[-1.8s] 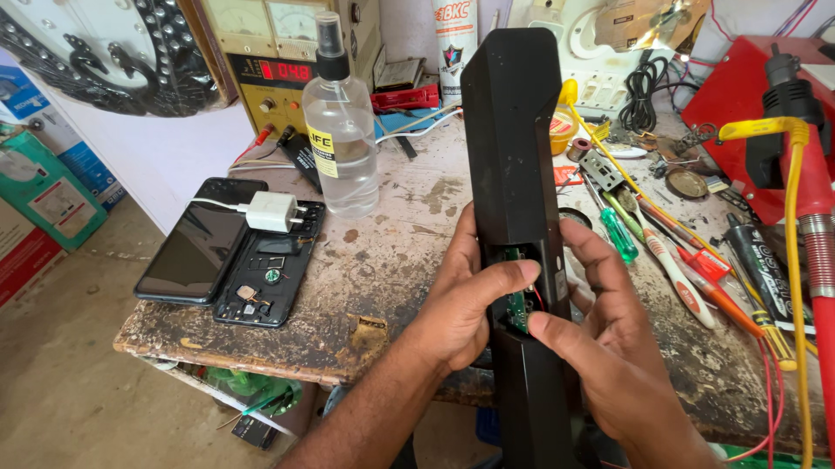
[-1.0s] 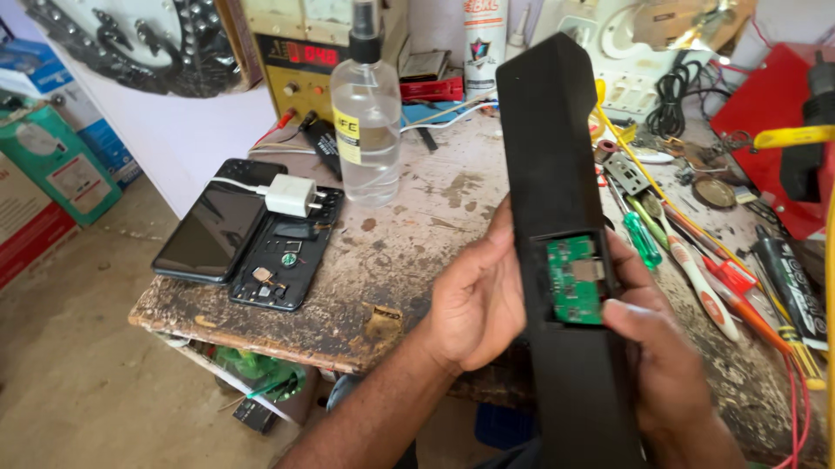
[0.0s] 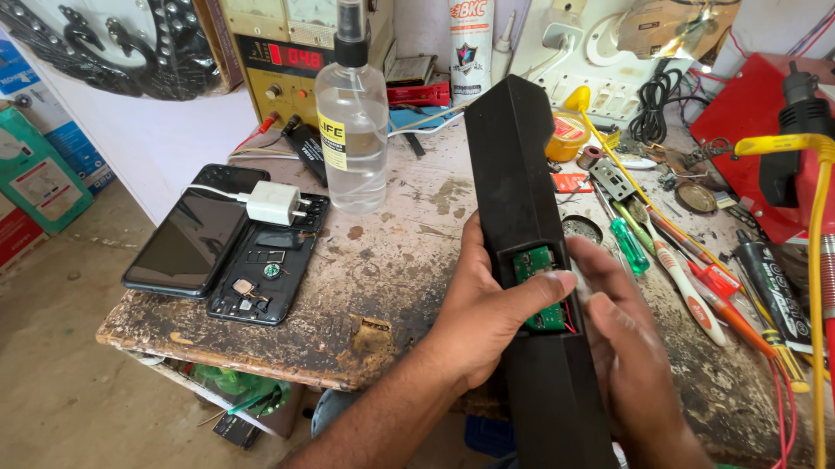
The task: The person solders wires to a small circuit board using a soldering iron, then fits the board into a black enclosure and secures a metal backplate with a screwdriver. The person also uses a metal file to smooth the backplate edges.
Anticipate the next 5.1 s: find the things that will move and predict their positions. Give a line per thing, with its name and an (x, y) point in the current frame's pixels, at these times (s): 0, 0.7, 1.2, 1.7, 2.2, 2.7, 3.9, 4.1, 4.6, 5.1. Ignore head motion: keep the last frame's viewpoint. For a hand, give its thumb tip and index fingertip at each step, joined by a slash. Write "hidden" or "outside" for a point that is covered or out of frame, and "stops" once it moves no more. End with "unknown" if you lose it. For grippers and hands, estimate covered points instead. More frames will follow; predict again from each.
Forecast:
long black speaker enclosure: (538, 289) (535, 291) (533, 293) (532, 294) (536, 292) (535, 292) (537, 304) (531, 306) (531, 309) (551, 311)
green circuit board with buttons and red wire: (540, 289) (538, 292) (536, 294) (536, 295) (539, 295) (539, 293) (497, 325) (491, 322) (492, 326) (512, 328)
left hand: (565, 280)/(519, 205) (560, 281)/(514, 200) (560, 282)/(514, 200) (561, 282)/(513, 201) (561, 283)/(512, 197) (564, 283)/(515, 196) (501, 311)/(553, 188) (492, 310)/(568, 201) (493, 311)/(569, 199) (524, 314)/(544, 177)
right hand: (600, 302)/(575, 259) (599, 340)/(584, 310) (591, 343)/(580, 316) (590, 340)/(578, 312) (586, 340)/(579, 315) (587, 344)/(580, 321) (552, 393)/(595, 327) (546, 399)/(581, 318) (545, 399)/(580, 317) (500, 434)/(523, 362)

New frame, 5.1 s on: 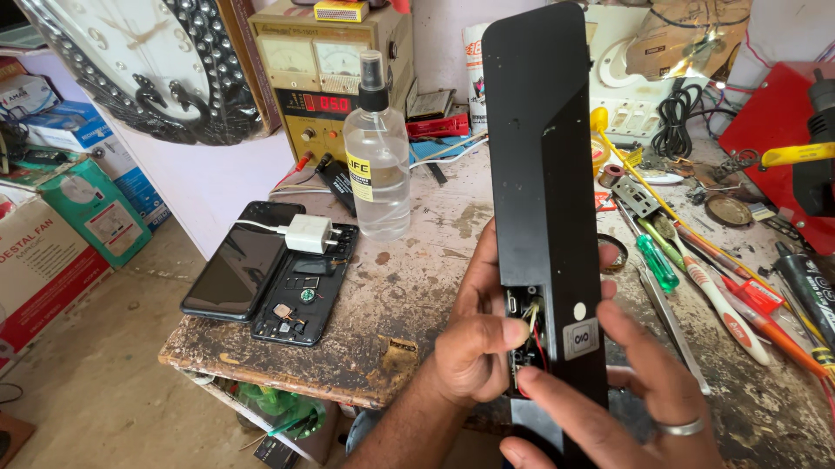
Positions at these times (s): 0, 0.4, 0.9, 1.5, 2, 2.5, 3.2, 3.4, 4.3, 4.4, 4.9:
long black speaker enclosure: (553, 326) (553, 331) (545, 330) (553, 318) (562, 321) (544, 307) (546, 352) (546, 357) (567, 352) stops
green circuit board with buttons and red wire: (515, 341) (514, 346) (514, 345) (529, 333) (538, 336) (533, 311) (553, 371) (541, 371) (551, 343) stops
left hand: (522, 327)/(544, 202) (517, 336)/(560, 212) (514, 333)/(546, 206) (518, 299)/(544, 206) (532, 297)/(552, 206) (562, 285)/(522, 220) (480, 393)/(434, 265) (492, 403)/(494, 290) (519, 361)/(503, 278) (521, 361)/(502, 282) (514, 342)/(508, 281)
right hand: (512, 446)/(530, 375) (514, 455)/(528, 397) (577, 411)/(597, 345) (569, 410)/(595, 314) (573, 416)/(607, 313) (545, 438)/(588, 300) (614, 467)/(589, 325) (618, 460)/(578, 331) (667, 210)/(603, 170) (664, 213)/(607, 173) (641, 219)/(608, 170)

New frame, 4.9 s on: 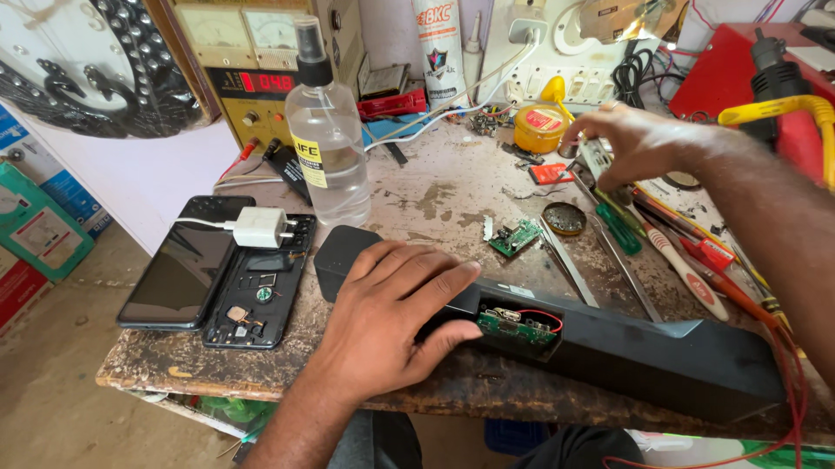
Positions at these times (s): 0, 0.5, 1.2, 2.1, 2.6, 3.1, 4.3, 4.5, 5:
grey metal backplate with port cutouts: (598, 159) (568, 241) (559, 263) (467, 401) (490, 357) (497, 328) (509, 314) stops
left hand: (477, 333)/(468, 268) (476, 331)/(486, 286) (491, 335)/(508, 315) (484, 367)/(501, 299) (475, 354)/(493, 303) (478, 350)/(496, 297) (492, 344)/(497, 292) (495, 351)/(498, 268) (503, 359)/(514, 301)
right hand: (600, 190)/(566, 141) (604, 176)/(572, 199) (610, 193)/(601, 239) (534, 354)/(527, 299) (534, 370)/(546, 298) (541, 371)/(555, 309) (543, 363)/(570, 283) (528, 378)/(546, 313) (567, 346)/(565, 298)

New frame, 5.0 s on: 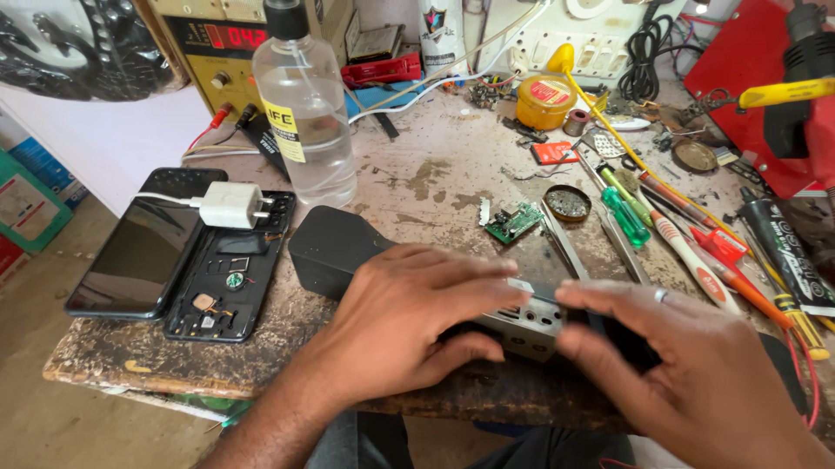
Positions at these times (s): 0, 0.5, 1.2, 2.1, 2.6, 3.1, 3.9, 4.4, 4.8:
long black speaker enclosure: (524, 320) (533, 320) (532, 316) (524, 302) (513, 297) (512, 295) (514, 293) (523, 298) (524, 305)
grey metal backplate with port cutouts: (519, 323) (528, 319) (522, 321) (518, 306) (513, 302) (514, 303) (514, 299) (527, 303) (524, 308)
steel tweezers: (564, 245) (564, 245) (573, 239) (639, 245) (603, 228) (598, 258) (591, 244) (676, 268) (643, 237)
left hand: (498, 358)/(513, 294) (521, 351)/(499, 306) (530, 350)/(507, 273) (516, 334)/(495, 296) (511, 331)/(492, 289) (504, 324)/(486, 306) (532, 321)/(505, 244) (527, 329)/(517, 306) (523, 335)/(516, 308)
right hand: (569, 342)/(567, 289) (720, 280)/(717, 259) (561, 267)/(586, 236) (655, 268)/(659, 239) (573, 306)/(564, 294) (554, 319)/(552, 309) (587, 299)/(572, 291) (681, 279)/(649, 243) (615, 315)/(613, 287)

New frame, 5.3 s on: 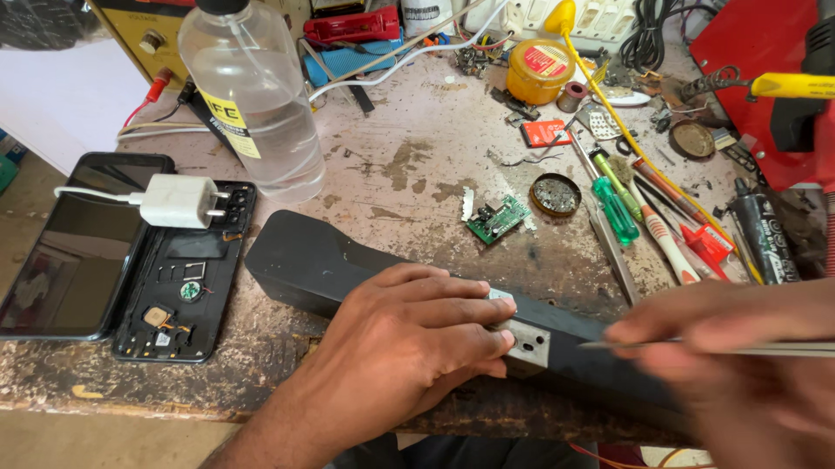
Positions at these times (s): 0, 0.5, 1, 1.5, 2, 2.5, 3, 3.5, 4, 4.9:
long black speaker enclosure: (509, 339) (502, 327) (507, 341) (513, 337) (509, 341) (508, 342) (516, 343) (510, 355) (510, 367) (500, 365)
grey metal backplate with port cutouts: (509, 344) (499, 335) (530, 355) (534, 352) (520, 350) (522, 356) (511, 354) (503, 365) (496, 372) (490, 366)
steel tweezers: (711, 348) (678, 306) (679, 289) (678, 286) (713, 329) (699, 359) (670, 347) (626, 328) (549, 326) (550, 356)
left hand: (497, 375)/(500, 341) (492, 370)/(475, 280) (506, 378)/(544, 345) (511, 368)/(551, 293) (512, 388)/(525, 304) (508, 411)/(531, 288) (515, 386)/(479, 277) (494, 397)/(457, 319) (468, 417)/(454, 355) (480, 380)/(446, 338)
right hand: (607, 330)/(615, 311) (605, 341)/(621, 309) (622, 318)/(619, 290) (602, 315)/(605, 287) (608, 333)/(614, 302) (590, 343)/(609, 323) (575, 348)/(591, 328) (544, 327)/(563, 308) (481, 315)/(495, 302) (490, 340)/(499, 325)

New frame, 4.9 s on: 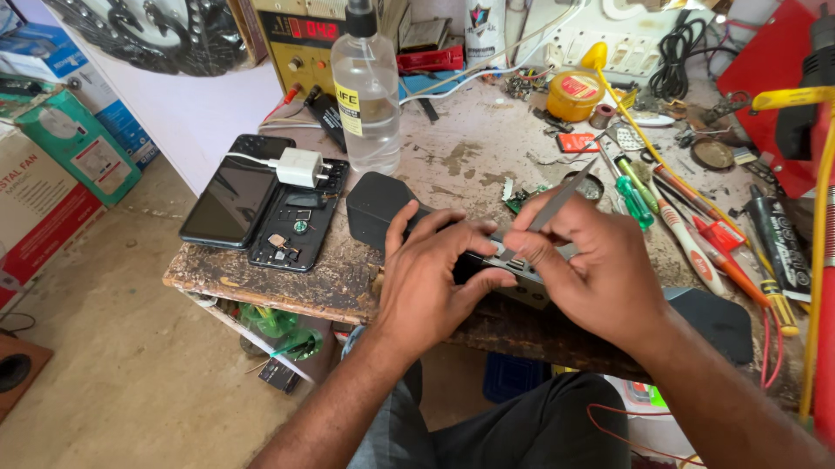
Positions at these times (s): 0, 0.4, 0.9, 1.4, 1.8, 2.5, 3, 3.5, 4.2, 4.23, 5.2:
long black speaker enclosure: (524, 271) (524, 265) (530, 263) (530, 255) (534, 258) (524, 249) (506, 259) (496, 255) (495, 254) (497, 257) (481, 308)
grey metal backplate with port cutouts: (517, 271) (517, 266) (528, 268) (529, 258) (538, 261) (523, 253) (504, 271) (494, 269) (500, 264) (500, 265) (487, 327)
steel tweezers: (553, 206) (556, 202) (601, 208) (603, 228) (699, 202) (677, 205) (662, 206) stops
green-handled screwdriver: (628, 190) (628, 190) (628, 190) (628, 190) (628, 190) (637, 185) (656, 157) (637, 195) (613, 242) stops
left hand: (509, 282)/(486, 249) (508, 283)/(480, 232) (508, 281)/(509, 254) (547, 283)/(515, 250) (559, 295)/(540, 212) (544, 289)/(517, 213) (518, 300)/(488, 235) (502, 297)/(465, 224) (499, 290)/(476, 212) (499, 291)/(475, 215) (463, 322)/(451, 271)
right hand: (517, 238)/(524, 229) (525, 234)/(532, 227) (558, 245)/(573, 231) (565, 254)/(577, 241) (679, 235)/(703, 189) (639, 212)/(649, 198) (675, 170)/(699, 142) unknown

